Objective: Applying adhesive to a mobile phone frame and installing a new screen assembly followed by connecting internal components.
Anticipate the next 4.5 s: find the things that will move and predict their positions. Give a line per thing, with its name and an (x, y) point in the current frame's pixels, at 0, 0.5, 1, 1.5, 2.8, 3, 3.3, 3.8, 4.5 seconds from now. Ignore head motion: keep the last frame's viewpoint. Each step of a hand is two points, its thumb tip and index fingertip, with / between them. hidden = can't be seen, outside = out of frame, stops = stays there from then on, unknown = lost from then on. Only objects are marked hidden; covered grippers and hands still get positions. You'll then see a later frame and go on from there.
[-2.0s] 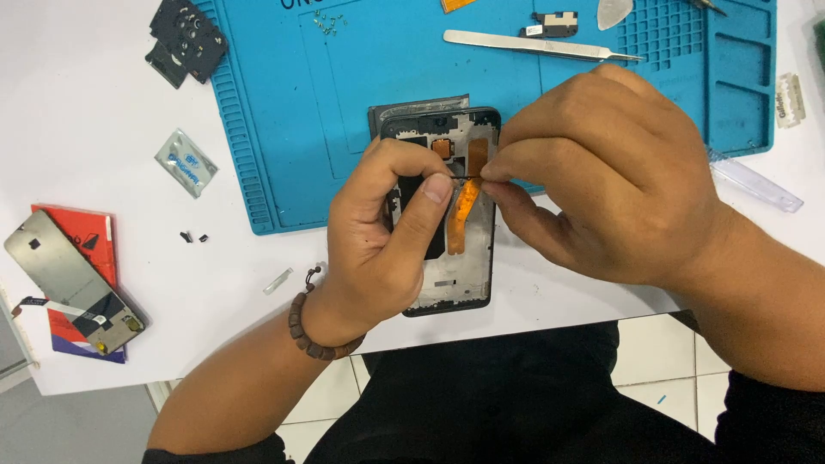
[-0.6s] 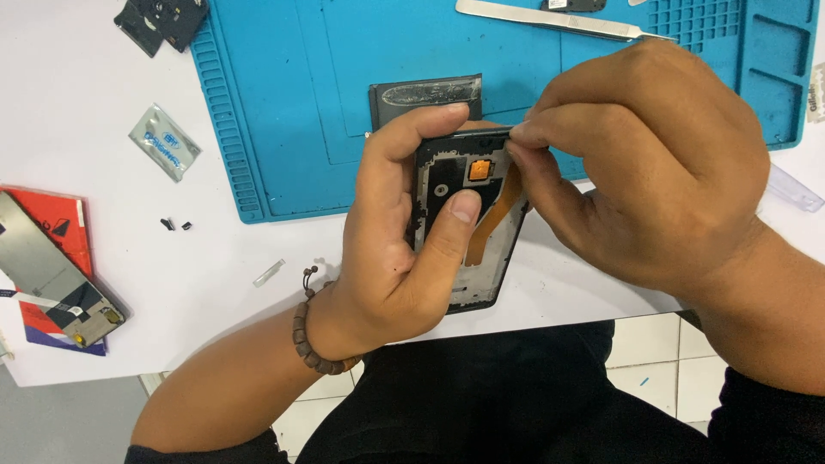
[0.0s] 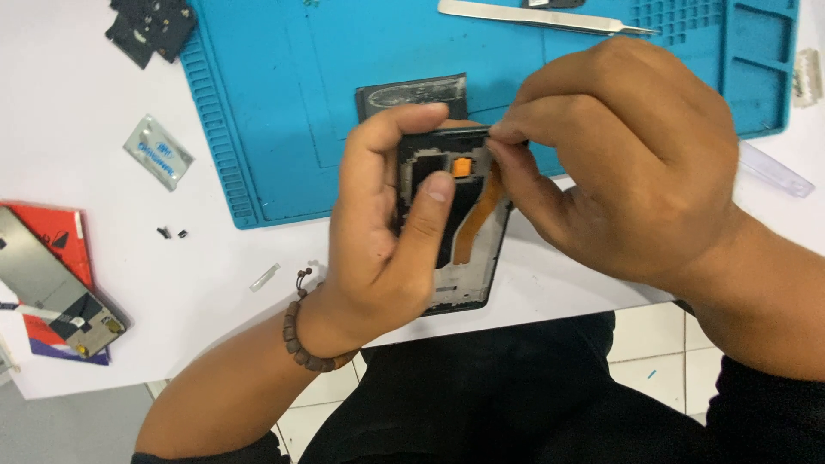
phone frame with orange flex cable: (451, 219) (429, 208) (438, 230) (502, 290) (540, 295) (540, 295) (540, 295) (540, 295) (540, 256)
yellow T-7000 glue tube: hidden hidden hidden outside outside outside (795, 452) (754, 334) (674, 297)
small white glue cap: hidden hidden hidden hidden (634, 416) (655, 439) (634, 372) (531, 305) hidden
left hand: (440, 180)/(432, 113) (442, 170)/(393, 74) (473, 205)/(448, 125) (552, 277)/(555, 210) (608, 394)/(573, 360) outside/(600, 360) (639, 365)/(591, 365) (536, 305)/(524, 291) (538, 285)/(517, 286)
right hand: (499, 116)/(514, 130) (611, 145)/(615, 167) (693, 223)/(711, 230) outside outside outside (687, 444)/(739, 424) (682, 303)/(713, 265) (610, 282)/(634, 248)

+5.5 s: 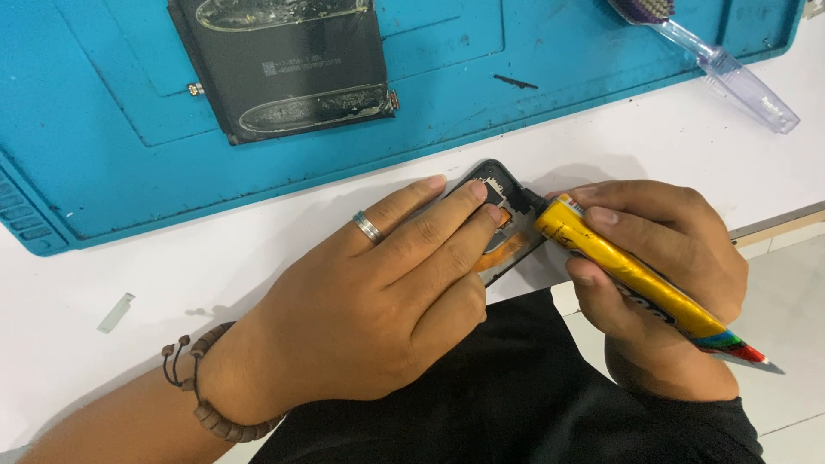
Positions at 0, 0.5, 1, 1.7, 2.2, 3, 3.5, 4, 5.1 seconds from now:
phone frame with orange flex cable: (487, 237) (488, 237) (488, 266) (440, 240) (487, 280) (488, 244) stops
yellow T-7000 glue tube: (641, 278) (643, 278) (644, 288) (730, 322) (750, 344) (660, 298) (657, 296) (657, 298) (705, 307)
small white glue cap: hidden hidden (485, 307) (429, 267) (479, 305) (481, 297) stops
left hand: (480, 294)/(457, 290) (480, 290)/(456, 291) (497, 323)/(476, 285) (446, 272)/(430, 262) (494, 310)/(474, 299) (496, 302)/(458, 280) (498, 302)/(452, 284) (494, 297)/(456, 277) (496, 309)/(468, 280)
right hand: (575, 264)/(595, 216) (580, 265)/(595, 217) (588, 278)/(600, 223) (683, 323)/(691, 247) (685, 341)/(726, 281) (568, 261)/(613, 228) (566, 256)/(606, 227) (573, 254)/(606, 231) (625, 268)/(657, 234)

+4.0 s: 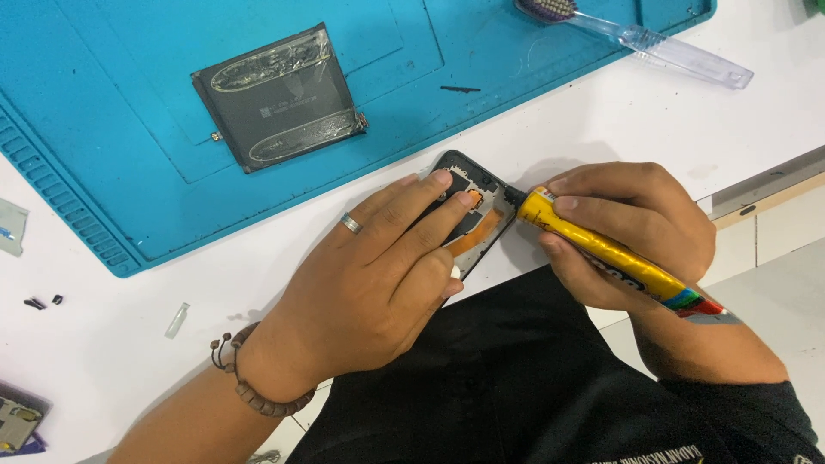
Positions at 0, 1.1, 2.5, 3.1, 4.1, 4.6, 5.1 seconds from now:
phone frame with orange flex cable: (462, 228) (461, 230) (625, 337) stops
yellow T-7000 glue tube: (616, 256) (664, 259) outside outside outside outside outside
small white glue cap: (455, 272) (457, 275) (721, 336) (819, 347) outside (727, 351) (759, 364)
left hand: (462, 269)/(435, 260) (465, 279)/(446, 261) (795, 375)/(754, 328) outside outside (781, 374)/(758, 343) (780, 375)/(677, 321)
right hand: (539, 229)/(563, 205) (586, 235)/(610, 200) outside outside outside outside outside

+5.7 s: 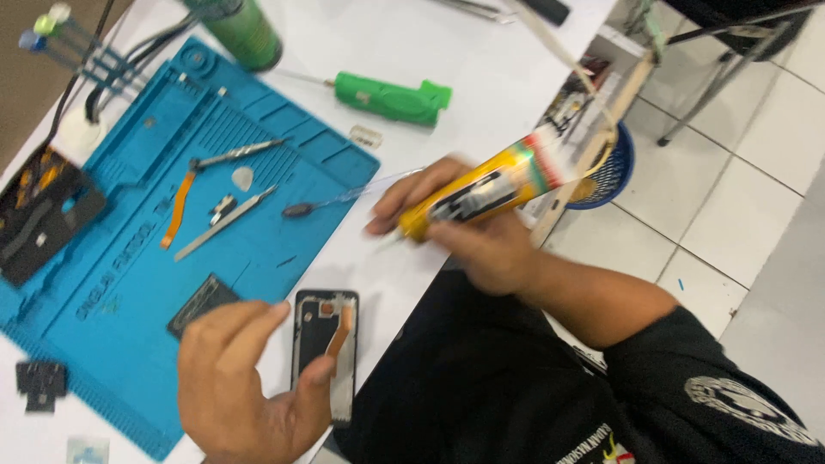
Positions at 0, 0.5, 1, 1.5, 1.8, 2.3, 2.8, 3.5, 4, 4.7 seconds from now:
phone frame with orange flex cable: (325, 357) (325, 357) (315, 337) (241, 378) (167, 382) (166, 346) (158, 349) (166, 347) (174, 346) (176, 362)
yellow T-7000 glue tube: (480, 192) (477, 131) (457, 135) (426, 157) stops
small white glue cap: (388, 241) (439, 208) (473, 185) (498, 169) (498, 169) (498, 169) hidden hidden hidden hidden
thin black strip: (286, 262) (286, 262) (286, 262) (286, 262) (289, 261) (255, 256) (200, 327) (196, 332) (201, 334) hidden
left hand: (324, 347)/(287, 309) (366, 363)/(275, 316) (355, 351)/(275, 307) (288, 371)/(206, 338) (177, 370)/(118, 347) (172, 336)/(82, 323) (169, 361)/(169, 335) (170, 356)/(179, 344) (177, 356)/(183, 341) (184, 347)/(149, 330)
right hand: (433, 227)/(417, 201) (481, 167)/(520, 143) (466, 160)/(485, 123) (305, 265)/(298, 254) (300, 257)/(302, 251) (262, 246)/(264, 246) (191, 313)/(200, 303) (190, 321)/(194, 316) (195, 320)/(201, 315) (205, 282)/(209, 282)

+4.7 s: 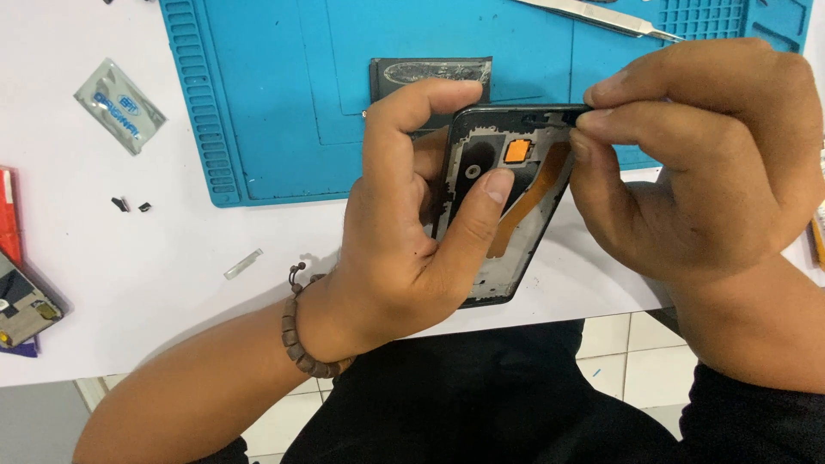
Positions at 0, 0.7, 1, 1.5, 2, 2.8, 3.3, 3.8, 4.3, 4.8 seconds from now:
phone frame with orange flex cable: (505, 206) (500, 210) (495, 215) (490, 217) (486, 221) (499, 224) stops
left hand: (502, 181)/(470, 94) (496, 176)/(494, 115) (491, 177)/(487, 129) (491, 173)/(479, 147) (487, 167)/(477, 155) (494, 171)/(482, 160) (494, 172)/(484, 161) (496, 174)/(480, 163) (495, 174)/(482, 164) (490, 169)/(480, 163)
right hand: (588, 108)/(602, 117) (570, 115)/(581, 121) (562, 128)/(576, 130) (547, 151)/(566, 141) (544, 158)/(554, 146) (539, 149)/(552, 141) (529, 152)/(550, 148) (532, 144)/(553, 145) (531, 147)/(551, 145) (534, 157)/(568, 116)

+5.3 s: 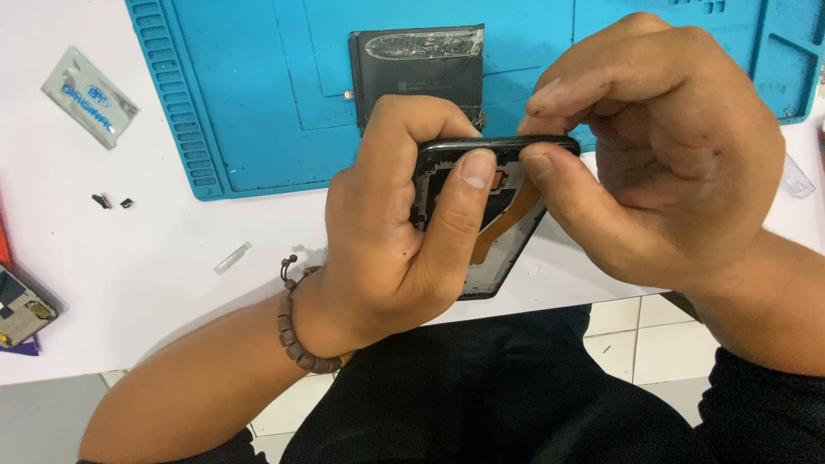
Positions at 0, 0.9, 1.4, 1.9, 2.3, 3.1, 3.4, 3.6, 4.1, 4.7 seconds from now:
phone frame with orange flex cable: (489, 215) (492, 222) (489, 220) (491, 221) (495, 222) (495, 225) (474, 205) (444, 137) (463, 56) (399, 145)
left hand: (476, 163)/(470, 148) (480, 178)/(473, 156) (472, 171)/(474, 154) (472, 173)/(468, 153) (478, 172)/(476, 157) (483, 174)/(473, 167) (453, 132)/(445, 125) (366, 65)/(374, 52) outside outside
right hand: (524, 140)/(566, 92) (528, 148)/(562, 109) (540, 155)/(565, 95) (535, 152)/(567, 92) (541, 148)/(569, 93) (526, 156)/(563, 94) (550, 138)/(578, 35) (531, 144)/outside (474, 161)/outside (448, 218)/(426, 98)

